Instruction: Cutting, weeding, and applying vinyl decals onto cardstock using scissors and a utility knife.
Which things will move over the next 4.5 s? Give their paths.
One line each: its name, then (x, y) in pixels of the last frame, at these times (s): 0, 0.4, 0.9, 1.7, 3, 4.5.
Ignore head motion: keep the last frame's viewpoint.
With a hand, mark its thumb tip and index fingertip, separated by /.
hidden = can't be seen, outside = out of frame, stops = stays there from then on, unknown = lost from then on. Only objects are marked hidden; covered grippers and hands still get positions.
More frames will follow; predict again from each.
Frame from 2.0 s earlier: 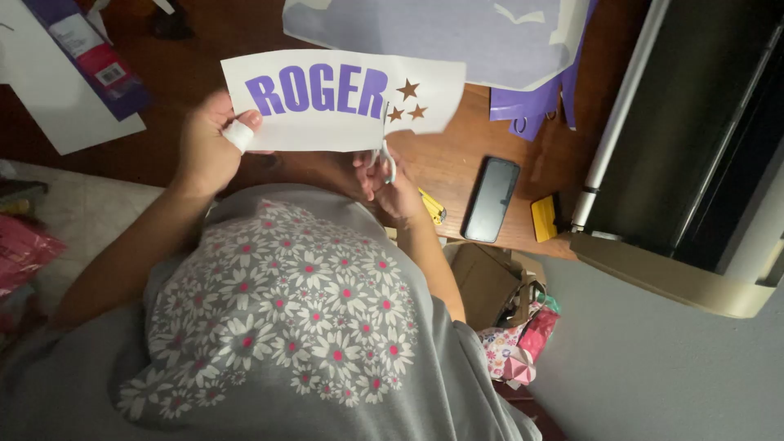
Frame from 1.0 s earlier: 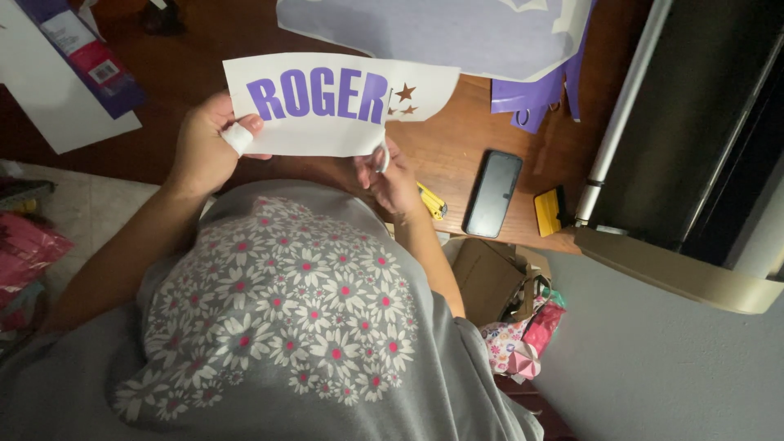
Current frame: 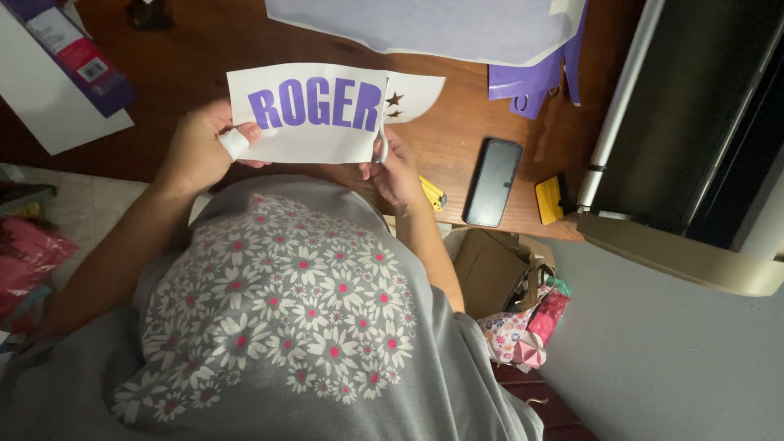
white sheet with purple ROGER lettering: (310, 111) (304, 113) (305, 116) (289, 104) stops
white paper piece with star cutouts: (413, 96) (413, 88) (408, 113) (389, 73) stops
small white scissors: (382, 134) (383, 129) (396, 126) (449, 137) stops
yellow utility knife: (430, 191) (430, 191) (430, 191) (430, 191) (387, 141) (371, 132)
left hand: (258, 125)/(258, 117) (253, 125)/(252, 117) (254, 124)/(253, 113) (281, 145)/(284, 105) (322, 151)/(331, 118) (331, 162)/(333, 118)
right hand: (377, 144)/(368, 144) (384, 142)/(370, 137) (389, 138)/(384, 139) (468, 154)/(470, 147) (373, 138)/(380, 129) (365, 137)/(353, 112)

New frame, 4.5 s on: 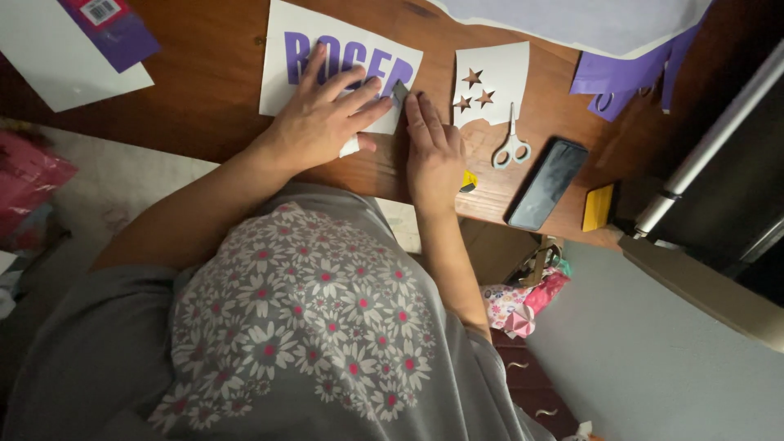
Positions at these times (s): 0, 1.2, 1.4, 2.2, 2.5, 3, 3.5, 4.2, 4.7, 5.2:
yellow utility knife: (439, 141) (435, 142) (435, 141) (431, 143) (430, 144) (439, 122) (428, 96) (442, 79) (425, 90) (434, 84)
right hand: (420, 127)/(412, 98) (420, 128)/(412, 99) (421, 127)/(412, 98) (419, 128)/(411, 98) (412, 123)/(412, 97) (428, 109)/(421, 79) (400, 82)/(410, 70) (412, 64)/(417, 55) (401, 79)/(411, 67) (407, 69)/(414, 64)

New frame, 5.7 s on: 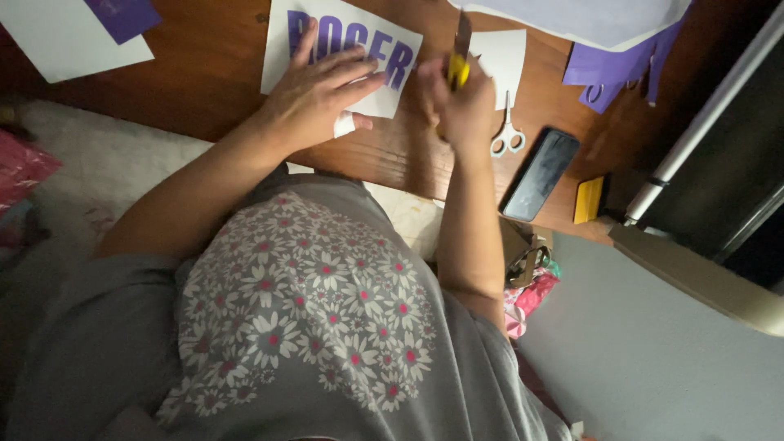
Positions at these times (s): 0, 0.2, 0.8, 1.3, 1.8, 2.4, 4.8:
white sheet with purple ROGER lettering: (343, 53) (343, 53) (343, 53) (343, 53) (343, 53) (345, 52) (359, 106)
yellow utility knife: (454, 78) (409, 131) (375, 138) (415, 152) (422, 165) (419, 117) (417, 172)
left hand: (373, 123)/(383, 76) (369, 137)/(369, 107) (329, 132)/(318, 132) (289, 96)/(265, 93) (260, 58)/(241, 67) outside (301, 85)/(273, 35)
right hand: (431, 63)/(430, 70) (375, 124)/(376, 125) (338, 134)/(352, 131) (395, 138)/(408, 130) (403, 156)/(414, 150) (400, 107)/(400, 86) (393, 156)/(402, 132)

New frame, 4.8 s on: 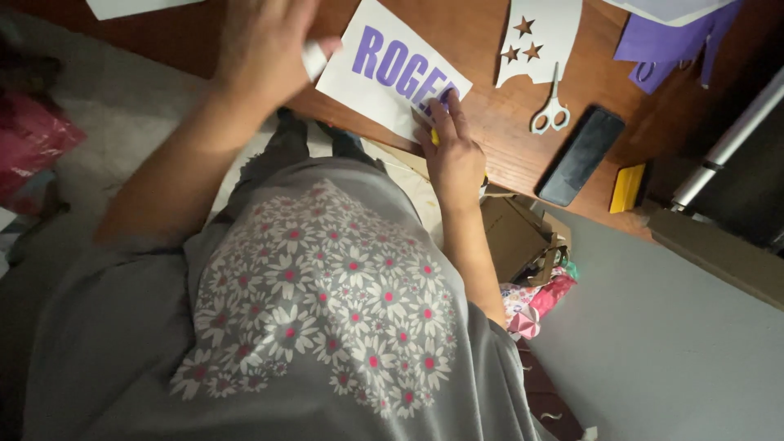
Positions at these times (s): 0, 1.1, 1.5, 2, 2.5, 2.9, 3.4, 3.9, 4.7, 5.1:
yellow utility knife: (447, 147) (449, 67) (445, 69) (446, 69) (445, 70) (444, 71) (446, 69) (444, 74) (439, 80) (436, 86)
left hand: (338, 44)/outside (346, 82)/(357, 33) (347, 81)/(356, 32) stops
right hand: (423, 130)/(435, 104) (414, 54)/(399, 43) (414, 50)/(396, 44) (409, 49)/(394, 42) (409, 49)/(393, 40) (408, 49)/(395, 40) (411, 51)/(396, 42) (409, 56)/(394, 41) stops

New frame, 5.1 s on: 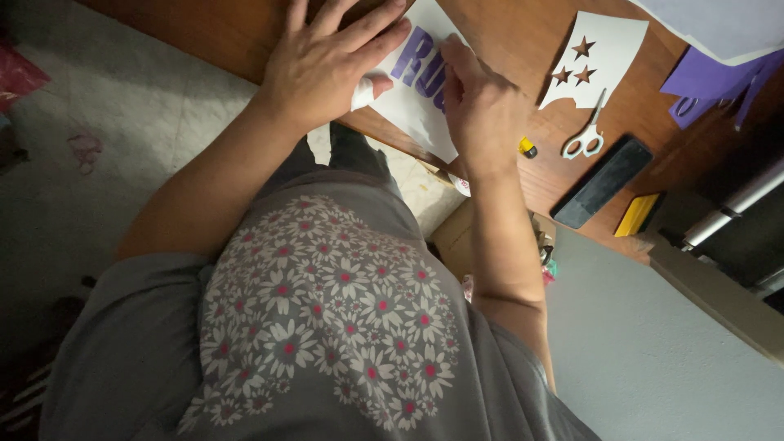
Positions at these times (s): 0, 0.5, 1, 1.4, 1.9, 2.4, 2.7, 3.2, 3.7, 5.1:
white sheet with purple ROGER lettering: (431, 77) (431, 77) (433, 78) (461, 71) (478, 66) (480, 63) stops
yellow utility knife: (488, 104) (481, 109) (490, 103) (483, 114) (460, 136) (443, 115) (442, 112) stops
left hand: (386, 79)/(404, 25) (387, 79)/(404, 25) (392, 87)/(391, 30) (425, 113)/(404, 43) (421, 98)/(406, 71) (429, 99)/(407, 69) stops
right hand: (458, 69)/(445, 49) (453, 69)/(447, 45) (488, 89)/(489, 79) (481, 129)/(485, 96) (456, 146)/(469, 129) (440, 139)/(447, 101) (438, 132)/(444, 95) (437, 131)/(445, 95) stops

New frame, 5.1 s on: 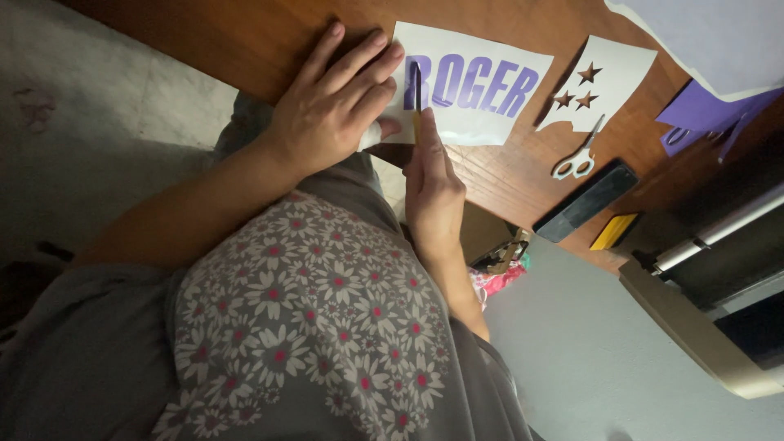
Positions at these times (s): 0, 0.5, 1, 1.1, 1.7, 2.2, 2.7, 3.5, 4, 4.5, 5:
yellow utility knife: (420, 132) (420, 135) (420, 140) (419, 140) (458, 145) (459, 77) (455, 63) (464, 65) (446, 72) (441, 72) (459, 76)
left hand: (412, 121)/(385, 90) (411, 118)/(384, 92) (410, 116)/(386, 88) (413, 122)/(385, 89) (407, 119)/(376, 90) (405, 120)/(378, 93) (394, 114)/(374, 82) stops
right hand: (418, 156)/(430, 116) (418, 158)/(430, 120) (418, 162)/(429, 125) (418, 162)/(429, 127) (459, 162)/(482, 129) (424, 74)/(435, 83) (425, 58)/(437, 63) (430, 67)/(433, 63) (423, 77)/(415, 58) (423, 75)/(412, 58) (421, 76)/(435, 70)

